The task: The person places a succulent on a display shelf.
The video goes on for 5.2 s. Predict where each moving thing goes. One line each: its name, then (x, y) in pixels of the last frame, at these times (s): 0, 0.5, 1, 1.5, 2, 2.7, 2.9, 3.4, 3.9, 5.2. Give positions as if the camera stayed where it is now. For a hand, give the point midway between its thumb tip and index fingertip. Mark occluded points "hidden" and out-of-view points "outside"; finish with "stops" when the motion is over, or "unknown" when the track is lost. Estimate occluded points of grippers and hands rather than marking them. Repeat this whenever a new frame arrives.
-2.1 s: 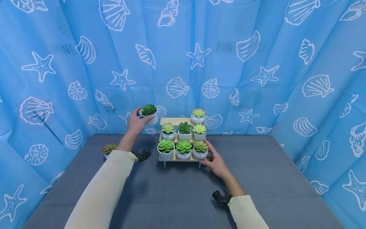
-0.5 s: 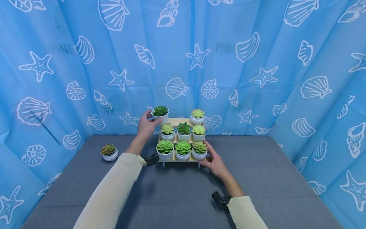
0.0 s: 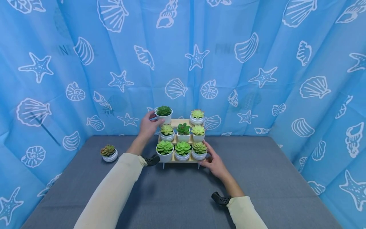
dark green succulent in tall white pot: (164, 115) (170, 115) (172, 115) (178, 115) stops
left hand: (163, 114) (167, 114) (171, 115) (176, 117) (178, 120) (162, 123) (158, 126) (147, 129) (138, 135) (109, 146)

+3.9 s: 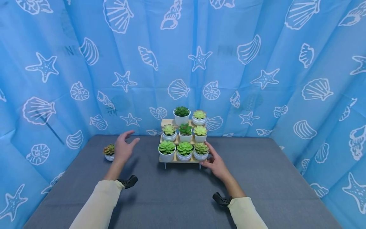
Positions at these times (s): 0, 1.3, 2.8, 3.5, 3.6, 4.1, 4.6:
reddish-green succulent in round white pot: (110, 152) (112, 152) (112, 152) (113, 150) (114, 149) (117, 146) (125, 134)
left hand: (140, 135) (112, 145) (114, 153) (115, 150) (116, 149) (119, 145) (128, 134)

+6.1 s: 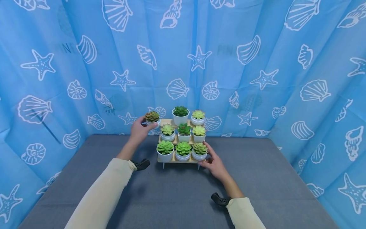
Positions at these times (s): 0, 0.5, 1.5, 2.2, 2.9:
reddish-green succulent in round white pot: (152, 120) (157, 118) (161, 116) (166, 115) (167, 115)
left hand: (156, 120) (160, 118) (162, 117) (166, 117) (168, 116)

